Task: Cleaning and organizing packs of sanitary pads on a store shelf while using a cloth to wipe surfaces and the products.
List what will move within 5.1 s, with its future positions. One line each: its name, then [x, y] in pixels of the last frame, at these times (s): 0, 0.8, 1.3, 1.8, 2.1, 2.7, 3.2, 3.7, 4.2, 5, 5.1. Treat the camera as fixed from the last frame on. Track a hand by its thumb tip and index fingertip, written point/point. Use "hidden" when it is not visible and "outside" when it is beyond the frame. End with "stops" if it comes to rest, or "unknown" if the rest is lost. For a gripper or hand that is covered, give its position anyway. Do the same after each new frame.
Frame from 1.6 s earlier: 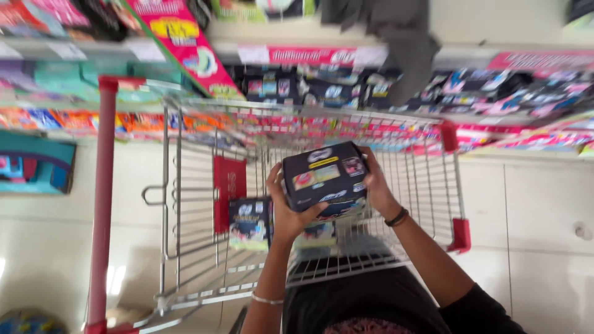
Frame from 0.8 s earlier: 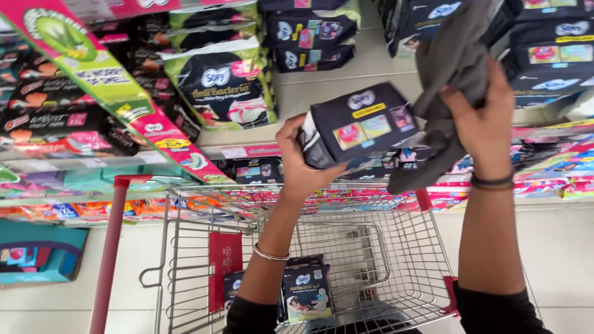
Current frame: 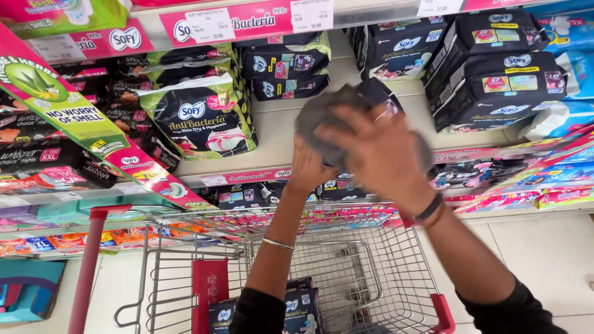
dark grey cloth: [339, 121] [404, 110] [388, 97] [421, 164] [388, 140] [394, 139] [377, 159] [362, 138] [363, 138] [390, 132] [357, 171]
navy Sofy sanitary pad pack: [371, 107] [352, 117] [343, 128] [338, 115] [340, 124] [336, 116] [331, 114] [314, 124] [311, 114] [314, 138] [303, 135]
left hand: [344, 161]/[330, 123] [350, 133]/[322, 105] [327, 116]/[314, 100] [304, 102]/[288, 90] [345, 100]/[302, 84] [305, 104]/[293, 86] [344, 121]/[306, 82] [294, 124]/[286, 95] [324, 130]/[265, 133] [284, 155]/[295, 139] [276, 155]/[288, 133]
right hand: [358, 144]/[330, 122] [408, 114]/[410, 72] [389, 134]/[375, 97] [432, 146]/[434, 114] [388, 133]/[412, 95] [391, 126]/[403, 95] [367, 153]/[370, 125] [356, 127]/[356, 100] [355, 144]/[356, 119] [386, 152]/[401, 131] [357, 179]/[369, 150]

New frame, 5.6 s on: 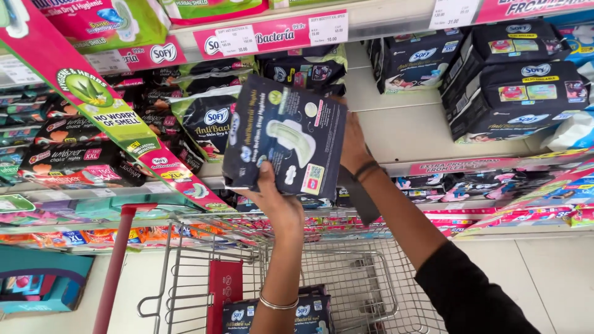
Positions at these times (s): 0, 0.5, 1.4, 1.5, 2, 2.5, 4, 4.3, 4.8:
dark grey cloth: [360, 193] [334, 133] [334, 133] [334, 133] [334, 133] [334, 133] [334, 133] [334, 133] [315, 149]
navy Sofy sanitary pad pack: [286, 139] [332, 114] [414, 91] [417, 85] [416, 78] [419, 72] hidden hidden [442, 70]
navy Sofy sanitary pad pack: [238, 317] [238, 317] hidden hidden hidden hidden [238, 321] [241, 311] [253, 262]
left hand: [265, 165]/[235, 157] [349, 138]/[296, 125] [406, 89]/[388, 109] [405, 82]/[392, 105] [428, 76]/[402, 48] [422, 90]/[385, 61] [242, 320]/[230, 325] [239, 307]/[227, 302] [278, 264]/[245, 237]
right hand: [319, 132]/[326, 108] [386, 153]/[390, 119] [429, 110]/[483, 84] [430, 108]/[475, 80] [434, 101]/[455, 68] [435, 118]/[458, 79] [241, 329]/[253, 318] [265, 304]/[276, 284] [317, 192]/[330, 169]

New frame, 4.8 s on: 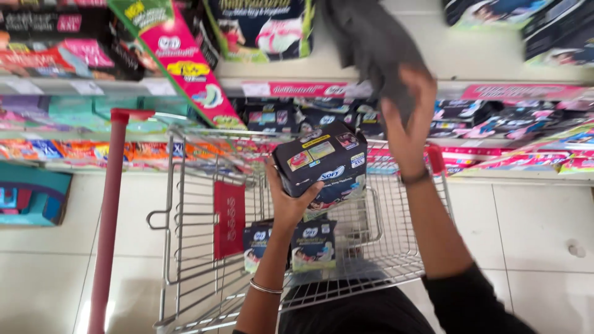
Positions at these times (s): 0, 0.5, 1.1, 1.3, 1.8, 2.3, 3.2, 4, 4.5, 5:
dark grey cloth: [381, 51] [450, 49] [445, 17] [493, 14] [486, 29] [465, 35] [465, 89] [477, 82] [456, 96] [424, 75]
navy Sofy sanitary pad pack: [323, 169] [398, 61] outside [444, 34] [440, 9] [420, 13] [442, 4] [404, 31] [439, 3] outside
left hand: [321, 183]/[283, 151] [389, 108]/[334, 59] [450, 58]/[452, 2] [439, 69]/[412, 7] [451, 37]/outside [421, 12]/outside outside outside [428, 6]/outside [418, 29]/outside
right hand: [383, 102]/[405, 74] [474, 32]/[506, 1] [455, 64]/[450, 23] [509, 10]/outside [503, 20]/outside [445, 57]/[453, 9] [457, 100]/[453, 70] [503, 54]/[518, 11] [471, 66]/[475, 30] [434, 99]/[427, 60]

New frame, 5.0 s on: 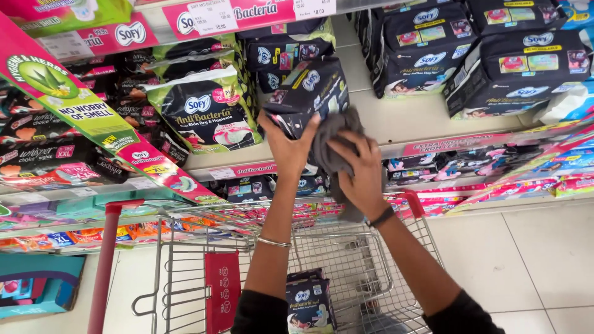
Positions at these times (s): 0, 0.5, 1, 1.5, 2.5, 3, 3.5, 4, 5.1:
dark grey cloth: [336, 153] [408, 113] [340, 203] [339, 131] [329, 116] stops
navy Sofy sanitary pad pack: [308, 100] [322, 124] [272, 130] [249, 146] [437, 85] [458, 71] [466, 72] [458, 73] hidden
navy Sofy sanitary pad pack: [309, 306] [309, 306] [309, 306] [309, 306] hidden hidden hidden hidden [288, 301]
left hand: [317, 123]/[268, 104] [307, 137]/[277, 123] [240, 170]/[251, 147] [241, 182]/[216, 172] [424, 112]/[388, 88] [451, 111]/[409, 78] [467, 116]/[491, 98] [456, 113]/[487, 88] [293, 305]/[280, 301]
right hand: [345, 173]/[329, 145] [397, 135]/[413, 120] [334, 185]/[329, 171] [309, 116]/[296, 98] [432, 121]/[486, 96] [450, 107]/[493, 73] [483, 107]/[575, 57] [496, 97]/[571, 59] [306, 296]/[329, 287]

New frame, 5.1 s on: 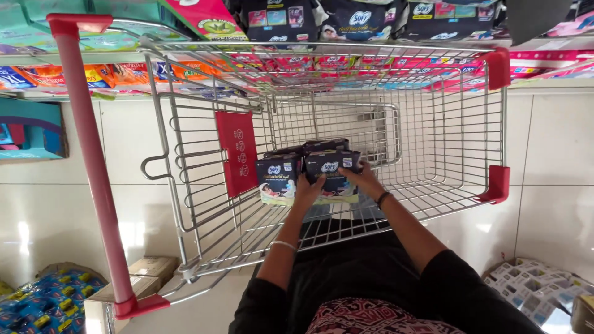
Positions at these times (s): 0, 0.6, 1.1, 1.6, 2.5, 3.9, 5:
dark grey cloth: [536, 17] [536, 17] outside outside outside outside outside
navy Sofy sanitary pad pack: [332, 174] [348, 141] outside hidden outside outside outside
left hand: [323, 176]/[307, 170] [340, 160]/[311, 114] [370, 60]/outside outside outside outside outside
right hand: [341, 170]/[362, 162] [399, 138]/[393, 95] outside outside outside unknown

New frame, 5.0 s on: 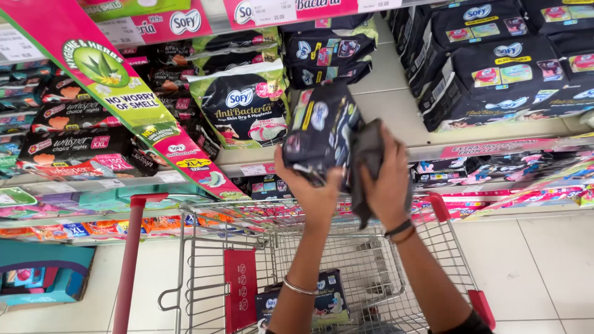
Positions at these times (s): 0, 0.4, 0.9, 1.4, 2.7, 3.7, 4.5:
dark grey cloth: [369, 167] [373, 137] [382, 157] [404, 186] [309, 305] [415, 302] hidden
navy Sofy sanitary pad pack: [322, 135] [327, 142] [338, 156] [348, 170] [276, 258] [562, 135] [545, 11]
left hand: [334, 162]/[289, 144] [334, 164]/[294, 144] [340, 177]/[303, 148] [328, 188]/[291, 170] [279, 275]/[245, 266] [552, 226]/[528, 160] [509, 34]/outside
right hand: [361, 162]/[386, 126] [360, 120]/[373, 85] [377, 120]/[395, 95] [387, 197]/[404, 184] [312, 281]/[317, 252] outside/[578, 150] [566, 24]/outside

